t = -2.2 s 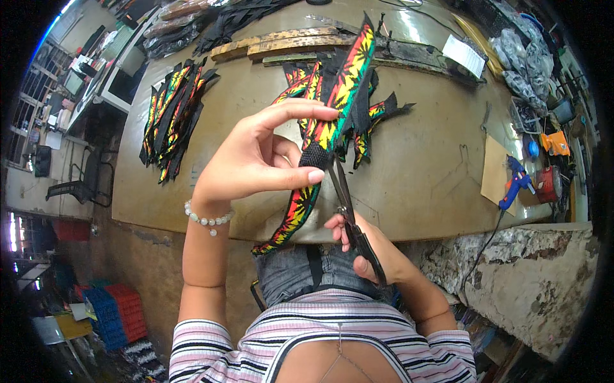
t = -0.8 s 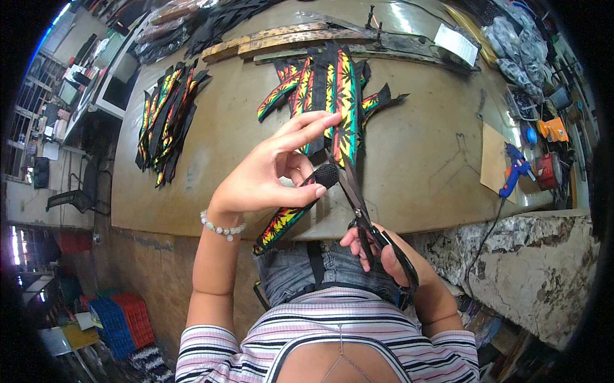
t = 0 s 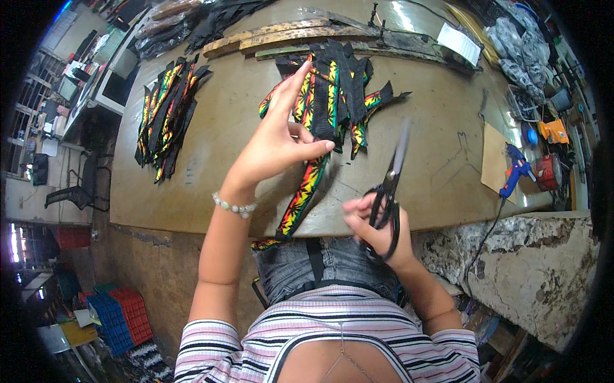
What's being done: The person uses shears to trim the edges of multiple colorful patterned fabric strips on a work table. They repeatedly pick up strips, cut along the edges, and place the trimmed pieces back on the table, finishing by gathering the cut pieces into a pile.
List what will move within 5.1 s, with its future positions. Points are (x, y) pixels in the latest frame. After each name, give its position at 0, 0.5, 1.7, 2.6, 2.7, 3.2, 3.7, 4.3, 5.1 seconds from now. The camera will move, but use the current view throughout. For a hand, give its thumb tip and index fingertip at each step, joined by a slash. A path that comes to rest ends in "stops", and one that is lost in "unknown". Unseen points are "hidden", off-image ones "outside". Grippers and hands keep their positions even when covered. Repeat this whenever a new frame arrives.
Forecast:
black-handled shears: (390, 187) (426, 128) (340, 219) (351, 228) (353, 233) (361, 218) (373, 177) (339, 231) (340, 203)
long colorful patterned fabric strip: (309, 182) (299, 181) (298, 195) (298, 217) (295, 222) (304, 209) (319, 196) (257, 186) (272, 221)
short colorful patterned fabric strip: hidden hidden hidden hidden hidden hidden hidden (260, 109) (289, 150)
left hand: (333, 151)/(314, 69) (304, 197)/(315, 176) (309, 207)/(317, 147) (319, 215)/(324, 151) (318, 217)/(325, 152) (333, 200)/(345, 140) (342, 191)/(326, 158) (273, 196)/(279, 134) (294, 204)/(299, 143)
right hand: (346, 218)/(360, 208) (390, 150)/(375, 141) (328, 263)/(356, 230) (335, 260)/(361, 245) (337, 263)/(359, 248) (349, 250)/(369, 247) (322, 208)/(333, 193) (341, 264)/(331, 242) (330, 240)/(365, 201)

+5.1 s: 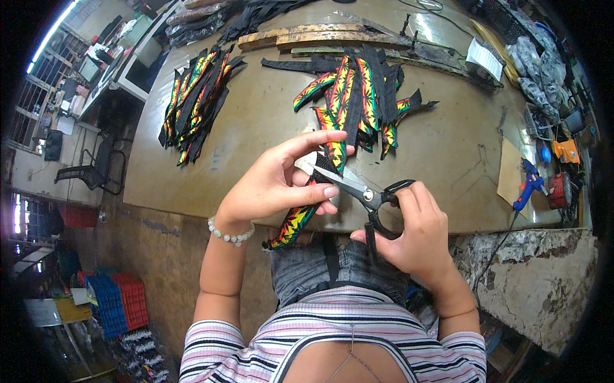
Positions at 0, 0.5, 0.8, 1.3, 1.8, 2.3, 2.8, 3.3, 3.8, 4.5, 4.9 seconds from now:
black-handled shears: (370, 198) (373, 210) (387, 205) (401, 178) (450, 167) (436, 174) (436, 176) (456, 170) (357, 227) (357, 233) (361, 231)
long colorful patterned fabric strip: (305, 209) (301, 213) (308, 208) (330, 200) (377, 219) (379, 222) (380, 221) (382, 203) (303, 189) (315, 198) (322, 197)
short colorful patterned fabric strip: (332, 139) (333, 127) (345, 115) (311, 81) (311, 82) (339, 99) (343, 104) (343, 104) hidden hidden hidden
short black-backed fabric strip: (296, 65) (296, 65) (296, 65) (296, 65) (296, 65) (296, 65) (291, 46) (345, 87) hidden hidden hidden
left hand: (330, 193)/(338, 136) (336, 197)/(345, 139) (345, 187)/(354, 136) (364, 161)/(336, 80) (294, 102)/(291, 86) (316, 66)/(333, 44) (302, 50)/(294, 45) (354, 210)/(364, 212) (314, 213)/(334, 142) (319, 215)/(344, 144) (329, 209)/(353, 140)
right hand: (357, 234)/(394, 199) (356, 248)/(383, 221) (369, 240)/(392, 225) (349, 212)/(365, 193) (410, 177)/(418, 176) (402, 189)/(410, 187) (403, 189)/(409, 186) (407, 177)/(417, 175) (371, 279)/(332, 229) (345, 297)/(359, 240) (349, 264)/(368, 255)

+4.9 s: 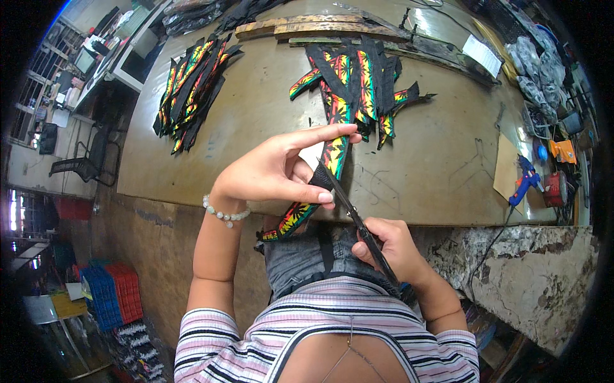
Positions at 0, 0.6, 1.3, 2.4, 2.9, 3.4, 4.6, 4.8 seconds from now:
black-handled shears: (357, 220) (389, 174) (357, 207) (362, 196) (379, 195) (395, 166) (374, 194) (378, 193)
long colorful patterned fabric strip: (318, 184) (343, 192) (313, 157) (299, 186) (317, 186) (356, 166) (329, 152) (318, 178)
left hand: (325, 197)/(350, 127) (377, 151)/(360, 85) (323, 177)/(334, 108) (319, 182)/(327, 120) (351, 165)/(366, 116) (377, 176)/(367, 120) (334, 167)/(336, 106) (340, 169)/(342, 106)
right hand: (345, 254)/(364, 245) (338, 202)/(358, 190) (342, 253)/(345, 205) (346, 240)/(372, 203) (361, 226)/(389, 218) (341, 192)/(363, 183) (382, 240)/(380, 225) (372, 227)/(384, 231)

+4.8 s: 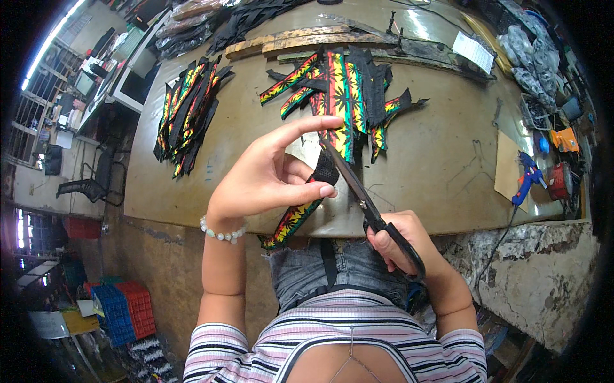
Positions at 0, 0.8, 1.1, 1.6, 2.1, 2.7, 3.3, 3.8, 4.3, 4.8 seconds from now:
black-handled shears: (369, 210) (468, 167) (363, 216) (360, 218) (359, 222) (363, 223) (402, 175) (371, 216) (369, 227) (386, 217)
long colorful patterned fabric strip: (307, 201) (347, 188) (314, 178) (323, 180) (317, 187) (321, 189) (347, 193) (315, 171) (331, 189) (334, 187)
left hand: (327, 191)/(327, 126) (334, 207)/(341, 195) (317, 200)/(321, 141) (323, 196)/(325, 142) (321, 198)/(323, 143) (329, 198)/(333, 140) (367, 168)/(363, 129) (326, 183)/(333, 133) (338, 204)/(343, 145) (346, 182)/(352, 127)
right hand: (363, 246)/(379, 246) (425, 165)/(423, 155) (355, 247)/(353, 226) (357, 253)/(354, 242) (356, 257)/(355, 246) (355, 243)/(362, 257) (345, 206)/(365, 194) (375, 231)/(359, 223) (361, 265)/(364, 249) (379, 238)/(370, 251)

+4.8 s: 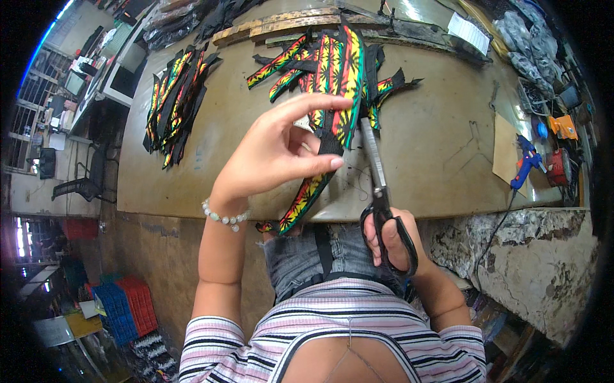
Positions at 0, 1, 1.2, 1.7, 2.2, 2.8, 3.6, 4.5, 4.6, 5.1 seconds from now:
black-handled shears: (381, 199) (434, 136) (468, 136) (489, 131) (487, 140) (371, 209) (375, 188) (410, 112) (435, 105) (324, 217)
long colorful patterned fabric strip: (324, 168) (342, 175) (350, 181) (352, 162) (350, 169) (321, 174) (314, 190) (320, 154) (327, 163) (256, 176)
left hand: (337, 162)/(341, 105) (334, 180)/(317, 170) (323, 201)/(333, 191) (313, 193)/(305, 187) (346, 187)/(368, 151) (335, 184)/(341, 127) (340, 185)/(345, 122) (327, 162)/(307, 136) (317, 182)/(321, 171) (270, 191)/(277, 117)
right hand: (374, 221)/(365, 235) (352, 173)/(373, 162) (401, 140)/(422, 140) (437, 123)/(453, 127) (480, 158)/(437, 139) (359, 259)/(367, 224) (365, 226)/(399, 210) (342, 148)/(356, 145) (372, 125)/(380, 122) (322, 259)/(317, 229)

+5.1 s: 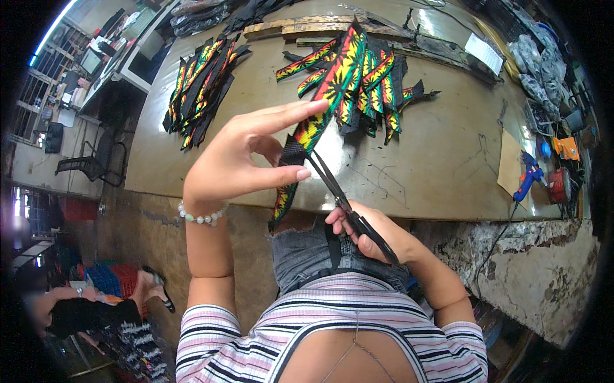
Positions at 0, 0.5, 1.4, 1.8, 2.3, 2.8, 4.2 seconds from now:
black-handled shears: (345, 206) (346, 205) (416, 147) (435, 123) (378, 200) (383, 198) (440, 84)
long colorful patterned fabric strip: (294, 155) (314, 166) (355, 164) (327, 138) (336, 158) (341, 165) (308, 165)
left hand: (304, 172)/(320, 104) (320, 187)/(324, 115) (385, 132)/(361, 96) (334, 147)/(345, 109) (333, 175)/(350, 112) (346, 170)/(361, 112) (279, 216)/(306, 187)
right hand: (343, 245)/(335, 219) (360, 244)/(338, 235) (351, 165)/(372, 159) (436, 143)/(385, 134) (380, 247)/(364, 215) (369, 225)/(383, 228) (364, 101)/(383, 95)

